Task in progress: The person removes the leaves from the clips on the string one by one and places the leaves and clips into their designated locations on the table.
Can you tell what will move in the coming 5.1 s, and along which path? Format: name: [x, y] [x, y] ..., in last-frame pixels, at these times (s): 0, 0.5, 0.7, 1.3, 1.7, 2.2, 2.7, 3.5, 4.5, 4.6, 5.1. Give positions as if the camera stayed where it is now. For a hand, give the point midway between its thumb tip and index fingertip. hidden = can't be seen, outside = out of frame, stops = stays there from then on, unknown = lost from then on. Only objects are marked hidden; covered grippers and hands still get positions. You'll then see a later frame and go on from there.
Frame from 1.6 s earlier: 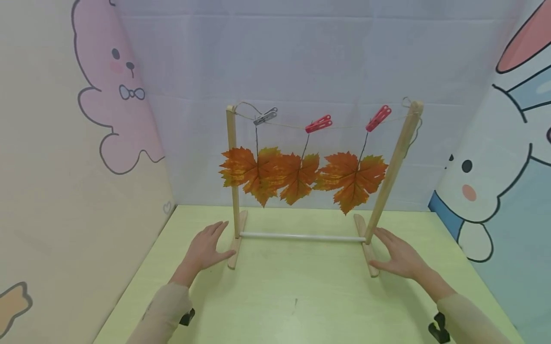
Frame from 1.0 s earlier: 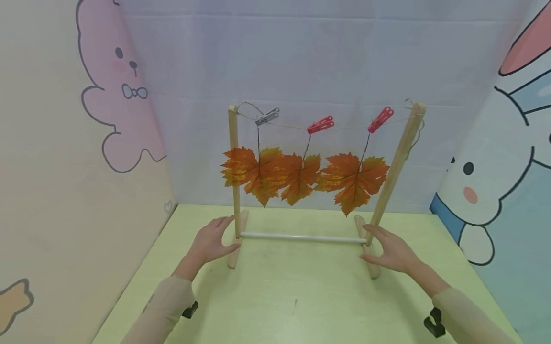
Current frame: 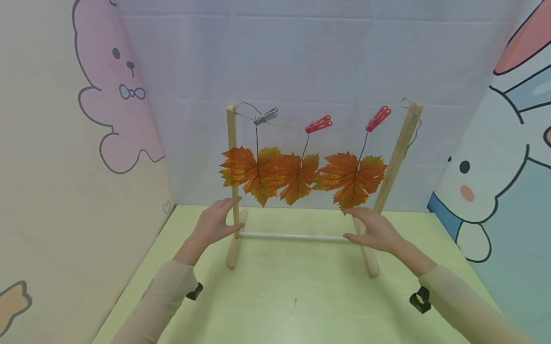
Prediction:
left hand: [240, 212] [239, 201] [241, 195] [243, 177] [250, 160] [253, 150] [256, 141] stops
right hand: [343, 224] [338, 215] [336, 211] [329, 206] [325, 204] [324, 202] [320, 196] [305, 166] [286, 124] [284, 120] [277, 113]

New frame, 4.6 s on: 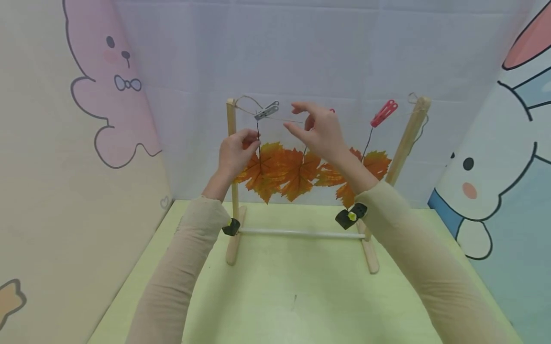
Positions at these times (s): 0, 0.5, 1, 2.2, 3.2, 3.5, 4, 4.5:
orange maple leaf: [263, 171] [262, 171] [262, 170] [261, 170] [256, 177] [249, 186] [239, 198] [233, 208]
gray clothespin: [267, 111] [267, 111] [267, 111] [267, 114] [272, 109] [276, 116] [292, 134] [303, 148]
left hand: [259, 139] [258, 139] [259, 138] [258, 139] [252, 145] [245, 151] [236, 163] [232, 173]
right hand: [286, 114] [279, 107] [275, 102] [271, 110] [279, 106] [283, 112] [296, 130] [307, 146]

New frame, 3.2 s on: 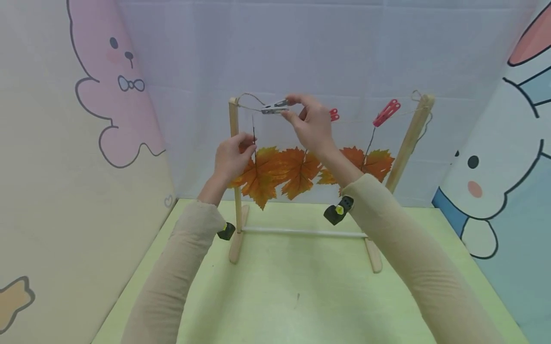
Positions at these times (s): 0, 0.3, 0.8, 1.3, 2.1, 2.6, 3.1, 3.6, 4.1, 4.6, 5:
orange maple leaf: [258, 176] [251, 185] [242, 197] [235, 207] [229, 230] [226, 241] [222, 246] [219, 255] [217, 264] [218, 272] [218, 274]
gray clothespin: [275, 108] [279, 115] [295, 133] [306, 147] [323, 175] [327, 190] [333, 202] [337, 216] [341, 226] [342, 234] [342, 240]
left hand: [255, 144] [248, 150] [238, 162] [234, 172] [229, 197] [228, 208] [227, 213] [228, 221] [231, 231] [230, 241] [232, 245]
right hand: [282, 105] [285, 110] [299, 128] [310, 145] [327, 174] [331, 189] [336, 202] [341, 216] [344, 227] [345, 235] [345, 241]

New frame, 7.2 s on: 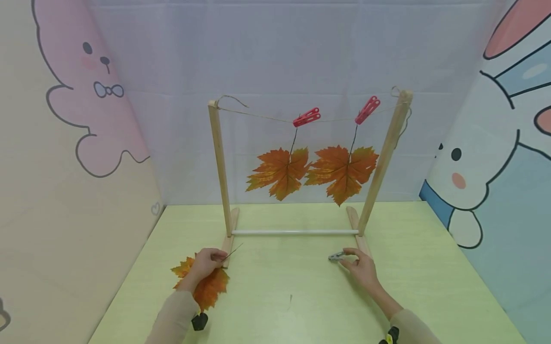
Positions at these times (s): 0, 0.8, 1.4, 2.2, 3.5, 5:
orange maple leaf: [201, 283] [197, 283] [197, 284] [185, 282] stops
left hand: [224, 260] [223, 261] [222, 260] [222, 249] [256, 213] [289, 154]
right hand: [340, 256] [341, 263] [342, 264] [342, 256] [338, 223] [331, 146]

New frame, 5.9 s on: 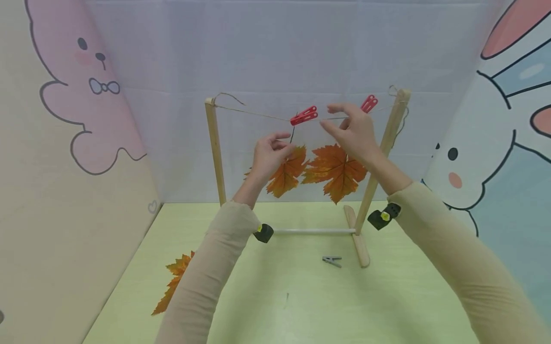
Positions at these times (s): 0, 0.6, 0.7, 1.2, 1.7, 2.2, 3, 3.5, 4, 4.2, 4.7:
orange maple leaf: [285, 172] [289, 172] [289, 172] [292, 174] [293, 175] [293, 176] [290, 182] [286, 189] [277, 197] [273, 202] [262, 212]
red clothespin: [304, 116] [304, 116] [304, 116] [304, 117] [304, 117] [304, 118] [307, 111] [309, 110] [311, 118] [314, 127] [320, 146]
left hand: [293, 140] [294, 142] [294, 141] [295, 143] [296, 144] [296, 145] [295, 149] [291, 154] [282, 161] [277, 166] [266, 176]
right hand: [323, 115] [313, 113] [312, 112] [309, 112] [310, 112] [310, 114] [314, 108] [318, 106] [319, 117] [321, 125] [326, 146]

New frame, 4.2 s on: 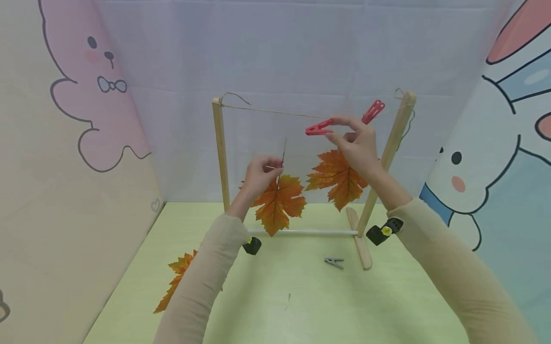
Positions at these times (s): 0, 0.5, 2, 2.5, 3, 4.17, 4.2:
orange maple leaf: [277, 202] [266, 211] [236, 243] [234, 250] [227, 259] [220, 284] [220, 285]
red clothespin: [319, 128] [325, 147] [330, 198] [334, 207] [338, 222] [340, 244] [340, 244]
left hand: [282, 167] [270, 176] [250, 209] [246, 215] [240, 224] [232, 251] [233, 252]
right hand: [327, 127] [331, 147] [334, 198] [338, 206] [343, 221] [345, 242] [345, 243]

